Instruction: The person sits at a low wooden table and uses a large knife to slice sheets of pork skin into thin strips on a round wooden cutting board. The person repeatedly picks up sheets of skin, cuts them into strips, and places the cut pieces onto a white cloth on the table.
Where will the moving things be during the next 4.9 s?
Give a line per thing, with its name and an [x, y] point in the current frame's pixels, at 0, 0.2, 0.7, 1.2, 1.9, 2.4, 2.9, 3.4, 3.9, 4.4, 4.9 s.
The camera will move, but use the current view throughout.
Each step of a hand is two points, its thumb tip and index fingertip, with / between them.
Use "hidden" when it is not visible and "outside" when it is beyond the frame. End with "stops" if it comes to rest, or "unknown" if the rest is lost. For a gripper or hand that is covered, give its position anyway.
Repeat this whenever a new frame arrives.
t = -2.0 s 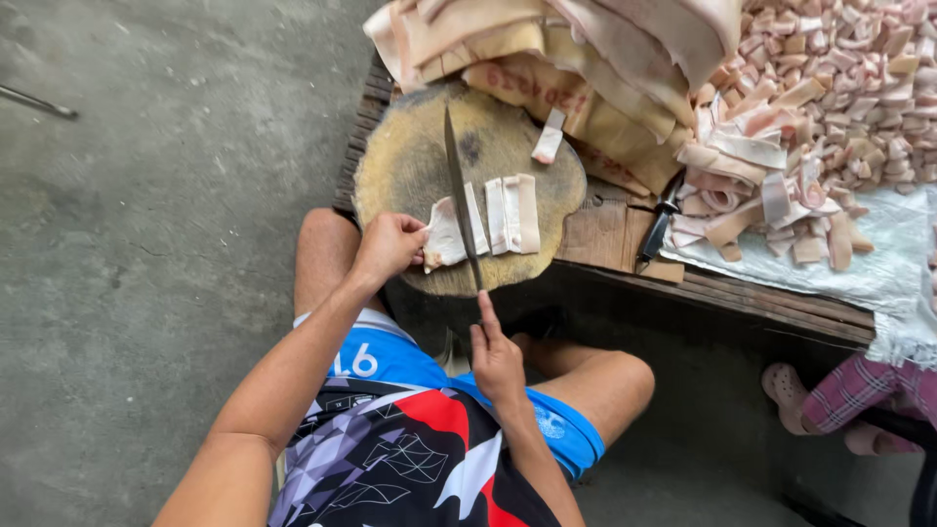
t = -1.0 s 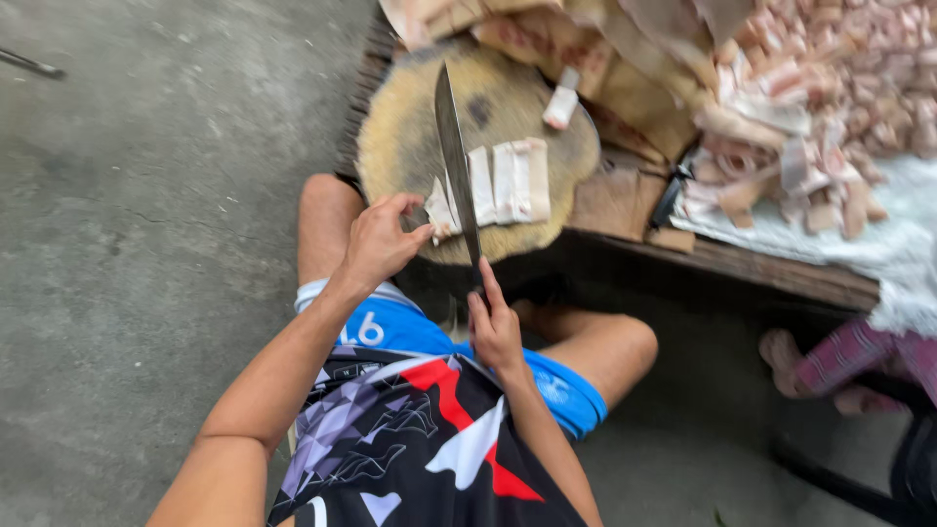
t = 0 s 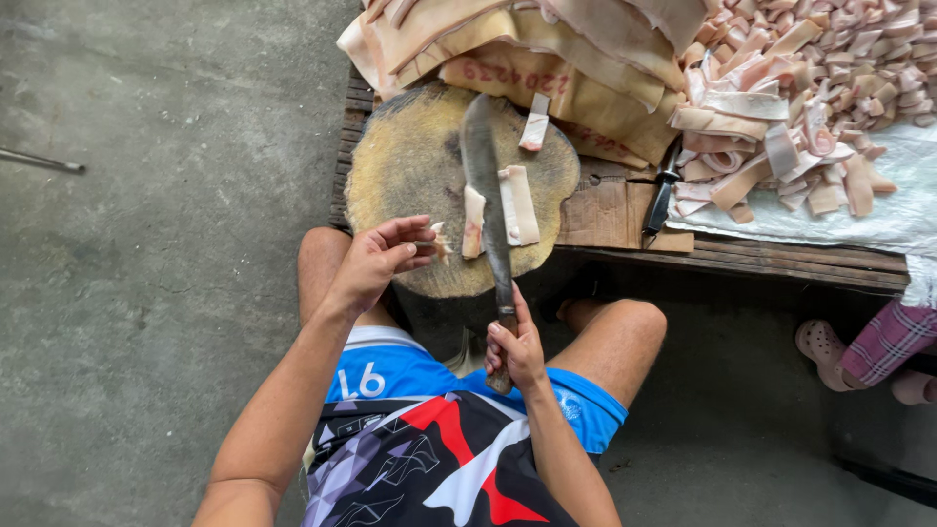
large knife: [490, 212] [569, 205] [678, 230] [680, 234] [736, 227] [664, 24] outside [719, 200] [746, 247] [550, 210] [529, 182]
small pork skin piece: [438, 242] [453, 247] [519, 232] [586, 137] hidden hidden hidden hidden hidden hidden hidden
bunch of short pork skin strips: [512, 206] [504, 211] [529, 219] [593, 133] hidden hidden hidden hidden hidden hidden hidden
single short pork skin strip: [536, 124] [536, 124] [536, 124] [583, 125] hidden hidden hidden hidden hidden hidden hidden
long pork skin sheet: hidden hidden outside outside outside outside outside [785, 115] outside [480, 210] [442, 209]
left hand: [415, 246]/[427, 222] [431, 254]/[474, 226] [512, 224]/[534, 210] [579, 147]/[573, 127] outside outside outside [638, 128]/[668, 106] [765, 60]/[792, 43] [373, 227]/[387, 219] [359, 226]/[361, 217]
right hand: [494, 326]/[514, 279] [542, 321]/[565, 278] [627, 334]/[619, 331] [637, 324]/[632, 346] [654, 321]/[660, 292] [634, 134]/[653, 93] [630, 106]/[650, 67] [672, 318]/[691, 283] [682, 355]/[692, 335] [557, 326]/[569, 288] [549, 319]/[563, 278]

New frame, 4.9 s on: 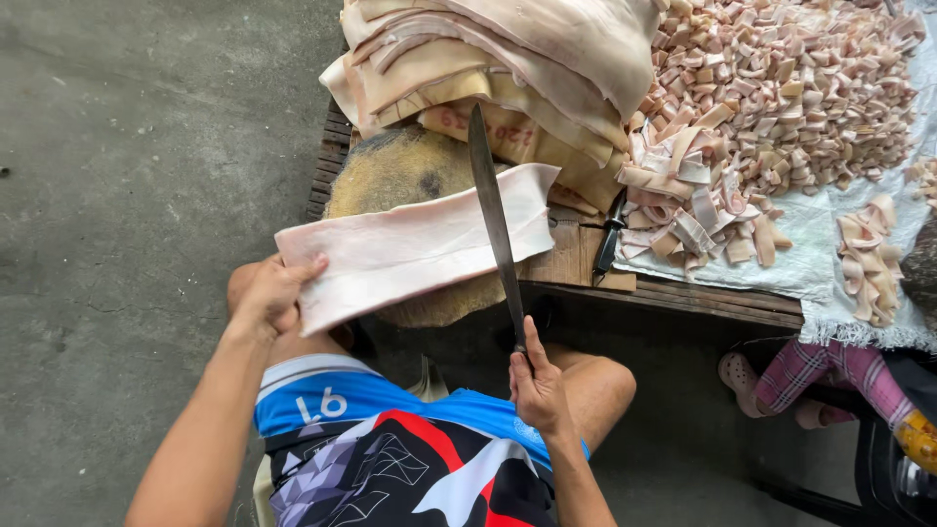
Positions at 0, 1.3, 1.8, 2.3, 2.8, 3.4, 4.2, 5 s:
large knife: [498, 227] [480, 265] [458, 231] [457, 231] [492, 210] [740, 219] [443, 229] [455, 226]
long pork skin sheet: [417, 249] [411, 254] [423, 249] [425, 244] [407, 258] [407, 247] [402, 255] [384, 243]
left hand: [330, 258]/[332, 248] [306, 252]/[309, 242] [318, 255]/[323, 243] [319, 254]/[323, 242] [351, 250]/[356, 238] [349, 247]/[351, 236] [359, 250]/[362, 237] [352, 242]/[357, 228]
right hand: [511, 358]/[526, 318] [499, 372]/[507, 337] [472, 342]/[482, 306] [478, 348]/[486, 317] [495, 342]/[507, 307] [520, 366]/[544, 344] [459, 345]/[468, 309] [477, 349]/[484, 316]

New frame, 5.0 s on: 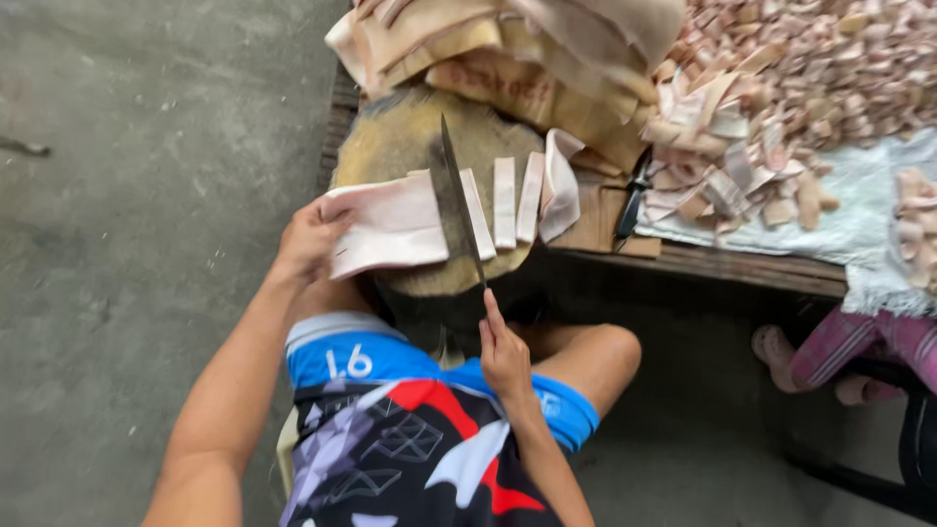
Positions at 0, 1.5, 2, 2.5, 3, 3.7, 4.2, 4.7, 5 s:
large knife: [461, 205] [523, 209] [467, 196] [462, 214] [449, 207] [452, 200] [463, 190] [587, 161] [440, 206]
long pork skin sheet: [388, 224] [394, 226] [425, 234] [424, 239] [426, 239] [423, 230] stops
left hand: [357, 224]/[362, 209] [369, 214]/[379, 198] [393, 220]/[394, 205] [388, 219]/[391, 206] [393, 216]/[395, 204] stops
right hand: [485, 330]/[492, 297] [511, 329]/[526, 294] [489, 329]/[500, 291] [480, 325]/[487, 292] [472, 328]/[480, 292] [478, 332]/[481, 303] [479, 328]/[490, 291] [537, 373]/[543, 334] [466, 321]/[470, 288]

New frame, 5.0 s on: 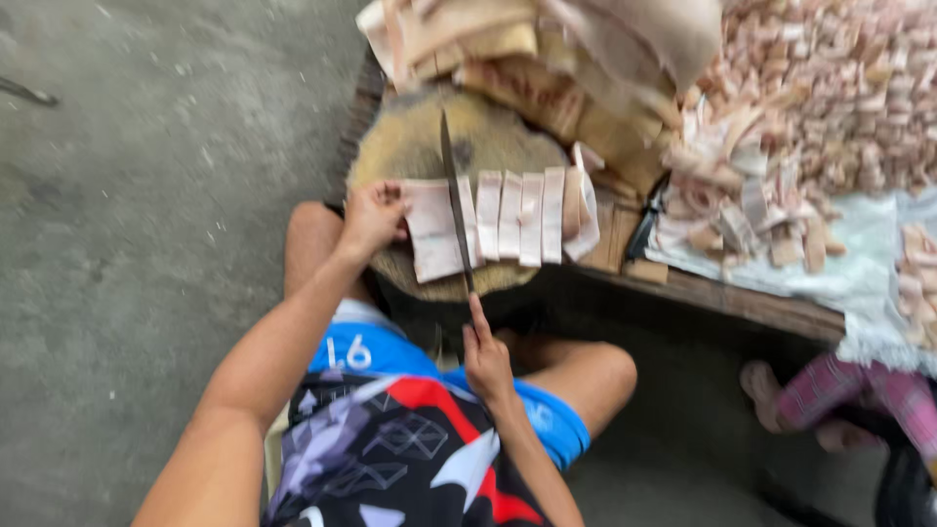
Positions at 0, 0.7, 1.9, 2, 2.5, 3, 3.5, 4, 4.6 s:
large knife: [455, 205] [476, 206] [529, 220] [572, 233] [654, 265] [635, 257] [612, 248] [650, 246] [744, 259]
long pork skin sheet: [435, 228] [440, 226] [467, 219] [489, 217] [518, 239] [496, 235] [492, 227] [507, 224] [787, 131]
left hand: [412, 207]/[411, 199] [437, 248]/[432, 246] [433, 205]/[420, 213] [460, 203]/[449, 206] [485, 244]/[576, 251] [478, 240]/[548, 240] [457, 233]/[520, 232] [512, 231]/[525, 219] [766, 156]/[729, 141]
right hand: [470, 322]/[477, 289] [479, 334]/[489, 300] [515, 334]/[529, 302] [539, 340]/[549, 306] [602, 351]/[609, 311] [584, 342]/[594, 303] [571, 343]/[581, 300] [588, 347]/[604, 299] [646, 343]/[672, 306]

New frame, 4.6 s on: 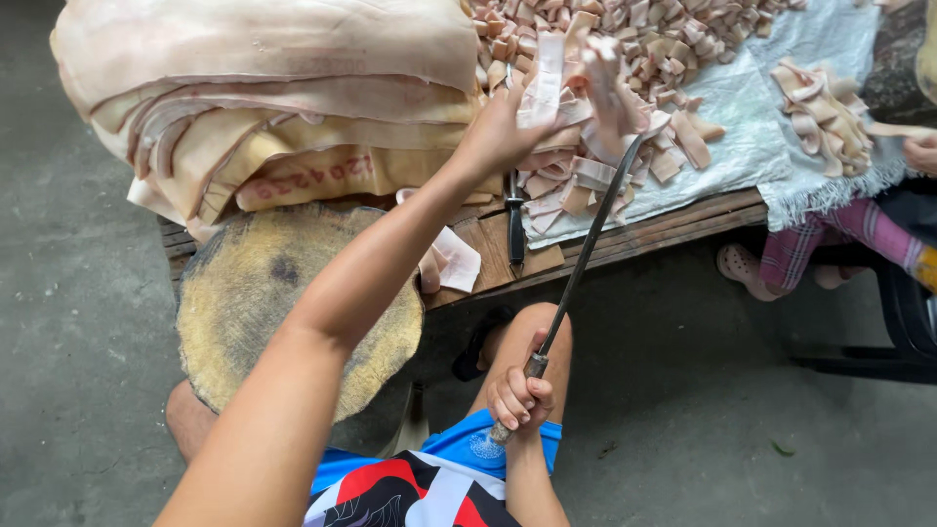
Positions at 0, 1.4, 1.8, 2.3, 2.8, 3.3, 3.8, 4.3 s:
large knife: [589, 246] [542, 250] [390, 304] [308, 296] [314, 302] [325, 316] [339, 275] [313, 309]
rectangular pork skin piece: [452, 255] [410, 224] [308, 336] [304, 358] [303, 348] [307, 352] [297, 353] [312, 346]
left hand: [554, 130]/[520, 123] [388, 236]/[379, 209] [256, 392]/[280, 367] [246, 372]/[246, 354] [241, 374]/[242, 354] [250, 375]/[248, 359] [235, 374]/[235, 356] [259, 363]/[260, 347]
right hand: [532, 384]/[541, 330] [509, 387]/[509, 335] [429, 426]/[427, 378] [388, 428]/[383, 390] [397, 501]/[392, 471] [398, 433]/[391, 399] [402, 447]/[401, 419] [386, 435]/[380, 400]

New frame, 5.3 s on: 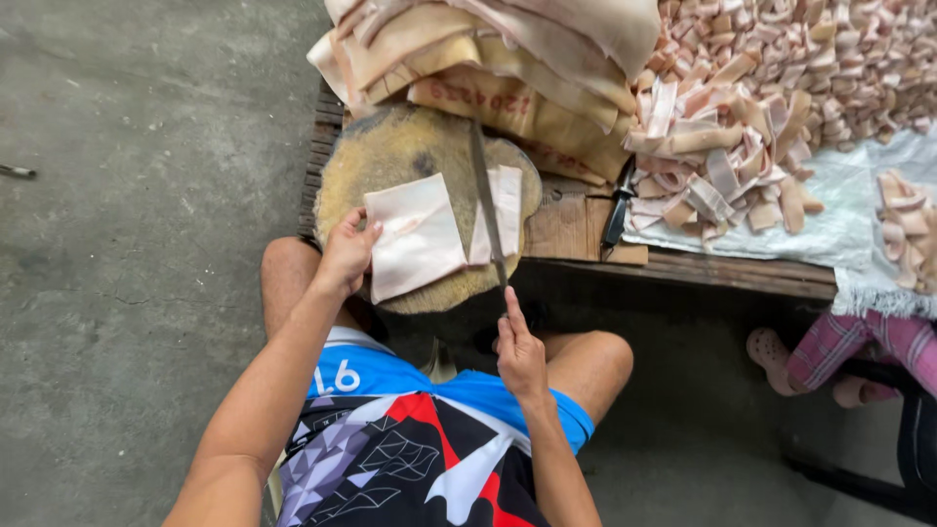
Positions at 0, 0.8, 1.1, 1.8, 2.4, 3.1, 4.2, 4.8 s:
large knife: [488, 208] [711, 209] [463, 225] [443, 209] [455, 214] [440, 210] [451, 190] [488, 176]
right hand: [501, 322]/[512, 288] [545, 380]/[527, 363] [479, 330]/[485, 298] [467, 326]/[473, 291] [479, 333]/[488, 300] [467, 328]/[474, 293] [478, 337]/[488, 298] [503, 354]/[519, 314]

